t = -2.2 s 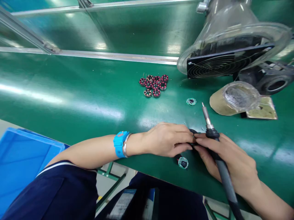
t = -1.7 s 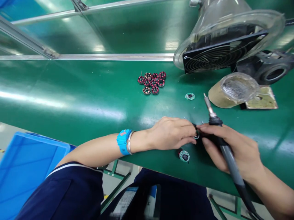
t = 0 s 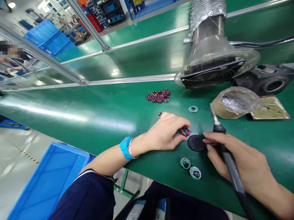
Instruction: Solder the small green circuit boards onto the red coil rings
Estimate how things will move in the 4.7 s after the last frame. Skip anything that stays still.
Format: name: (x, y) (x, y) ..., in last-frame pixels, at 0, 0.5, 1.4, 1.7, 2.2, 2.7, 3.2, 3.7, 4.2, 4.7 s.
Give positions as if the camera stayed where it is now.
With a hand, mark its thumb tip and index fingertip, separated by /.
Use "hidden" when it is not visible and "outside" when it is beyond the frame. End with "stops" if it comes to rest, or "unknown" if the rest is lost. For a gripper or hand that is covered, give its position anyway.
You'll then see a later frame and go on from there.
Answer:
soldering iron: (227, 156) (229, 156) (218, 155) (220, 158) (220, 157) (257, 153) (245, 155) (235, 154) (233, 151) (224, 153)
red coil ring: (185, 131) (198, 143) (198, 142) (200, 144) (197, 142) stops
round green circuit board: (193, 109) (193, 109) (193, 109) (193, 109) (193, 109) (195, 109) (199, 118) (203, 131) (204, 138) (199, 141)
left hand: (187, 137)/(189, 128) (200, 149)/(204, 143) (193, 148)/(191, 150) (195, 143)/(199, 146) (191, 136)/(193, 133) (193, 114)/(198, 111) (194, 122)/(194, 122) (215, 138)/(197, 127) (190, 124)/(191, 122) (195, 140)/(195, 140)
right hand: (210, 146)/(206, 135) (213, 144)/(207, 135) (203, 147)/(199, 137) (204, 146)/(199, 139) (201, 145)/(200, 136) (228, 139)/(232, 128) (218, 139)/(221, 130) (206, 135)/(212, 129) (209, 144)/(208, 134) (205, 146)/(202, 135)

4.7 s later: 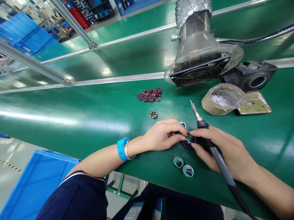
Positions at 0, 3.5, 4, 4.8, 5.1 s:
soldering iron: (214, 150) (239, 169) (215, 151) stops
left hand: (187, 139)/(187, 139) (180, 136)/(183, 139) (181, 136)/(183, 139) (183, 139)/(185, 142) (182, 140)/(182, 146)
right hand: (196, 144)/(192, 134) (222, 172)/(214, 158) (196, 140)/(190, 132) stops

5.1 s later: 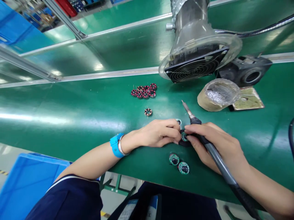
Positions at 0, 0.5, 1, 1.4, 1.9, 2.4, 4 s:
soldering iron: (209, 147) (209, 146) (208, 146) (208, 150) (211, 150) (231, 157) (248, 149)
left hand: (177, 138)/(177, 143) (178, 140)/(180, 140) (180, 140)/(182, 141) (181, 138)/(179, 137) (176, 137)/(177, 137) (177, 136)/(178, 138) (176, 142)/(182, 133)
right hand: (191, 136)/(185, 129) (191, 137)/(187, 129) (192, 137)/(187, 129) (193, 139)/(183, 132) (194, 139)/(183, 132) (223, 153)/(211, 148) (221, 131)/(221, 119)

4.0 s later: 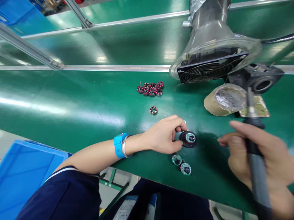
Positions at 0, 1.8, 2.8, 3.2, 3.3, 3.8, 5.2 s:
soldering iron: (255, 156) (243, 156) (236, 162) (237, 161) (239, 162) (244, 154) (216, 150)
left hand: (180, 143)/(186, 134) (182, 138)/(183, 140) (181, 138)/(182, 140) (181, 138)/(182, 140) (181, 138)/(182, 140) (181, 138)/(183, 140) (186, 139)/(191, 139)
right hand: (228, 136)/(230, 124) (222, 159)/(219, 141) (221, 155)/(214, 148) (225, 157)/(218, 150) (226, 157)/(218, 149) (225, 146)/(221, 135) (192, 143)/(193, 131)

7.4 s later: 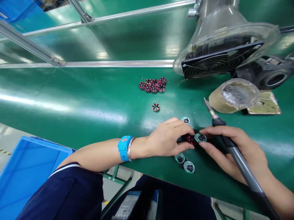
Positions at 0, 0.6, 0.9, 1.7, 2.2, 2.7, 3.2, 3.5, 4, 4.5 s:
soldering iron: (231, 149) (226, 151) (227, 147) (218, 148) (220, 149) (220, 151) (221, 149) (222, 150) (221, 149) (226, 144)
red and copper coil ring: (156, 107) (156, 107) (156, 107) (156, 107) (156, 107) (156, 107) (156, 107) (156, 107) (169, 116) (187, 130)
round green circuit board: (200, 137) (200, 138) (201, 137) (192, 138) (192, 137) (191, 137) (192, 137) (183, 139) (175, 153) (175, 153)
black round holder disc: (189, 142) (189, 140) (189, 138) (189, 140) (192, 140) (192, 141) (194, 141) (192, 138) (191, 138) (195, 138)
left hand: (195, 147)/(192, 137) (188, 139)/(194, 137) (194, 142)/(195, 134) (186, 136)/(191, 137) (186, 139)/(189, 140) (186, 139)/(190, 140) (192, 143)/(189, 141) (181, 147)/(181, 142) (165, 129)/(169, 118) (186, 135)/(191, 123)
right hand: (202, 142)/(205, 131) (202, 143)/(200, 136) (200, 142)/(206, 134) (191, 141)/(194, 132) (200, 143)/(197, 135) (198, 142)/(196, 134) (198, 142)/(195, 132) (199, 143)/(197, 133) (201, 141)/(199, 132) (206, 139)/(204, 125)

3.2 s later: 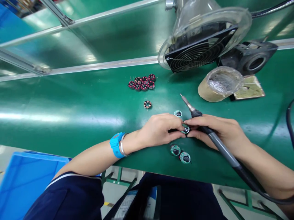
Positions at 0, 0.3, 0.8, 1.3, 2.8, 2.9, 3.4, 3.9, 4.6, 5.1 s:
soldering iron: (212, 136) (213, 137) (212, 136) (216, 131) (210, 136) (212, 136) (205, 137) (209, 138) (219, 142) (220, 137)
red and copper coil ring: (147, 105) (147, 105) (161, 112) (179, 122) (187, 130) (187, 129) (186, 129) (188, 131) stops
round green circuit board: (185, 129) (176, 132) (171, 146) stops
round green circuit board: (178, 114) (178, 114) (178, 114) (178, 114) (178, 114) (178, 114) (178, 114) (178, 114) (184, 117) (196, 128)
left hand: (185, 135)/(183, 133) (175, 140)/(174, 135) (158, 125)/(160, 113) (179, 127)/(182, 115) (181, 120)/(180, 115) (180, 117)/(179, 114) (182, 123)/(175, 127) (186, 124)/(172, 131) (186, 121)/(186, 110) (181, 137)/(190, 126)
right hand: (190, 133)/(187, 123) (192, 133)/(189, 124) (193, 131)/(190, 123) (198, 129)/(194, 115) (190, 135)/(190, 119) (193, 135)/(191, 120) (186, 134)/(187, 119) (191, 134)/(190, 122) (193, 131)/(196, 124) (198, 132)/(198, 121)

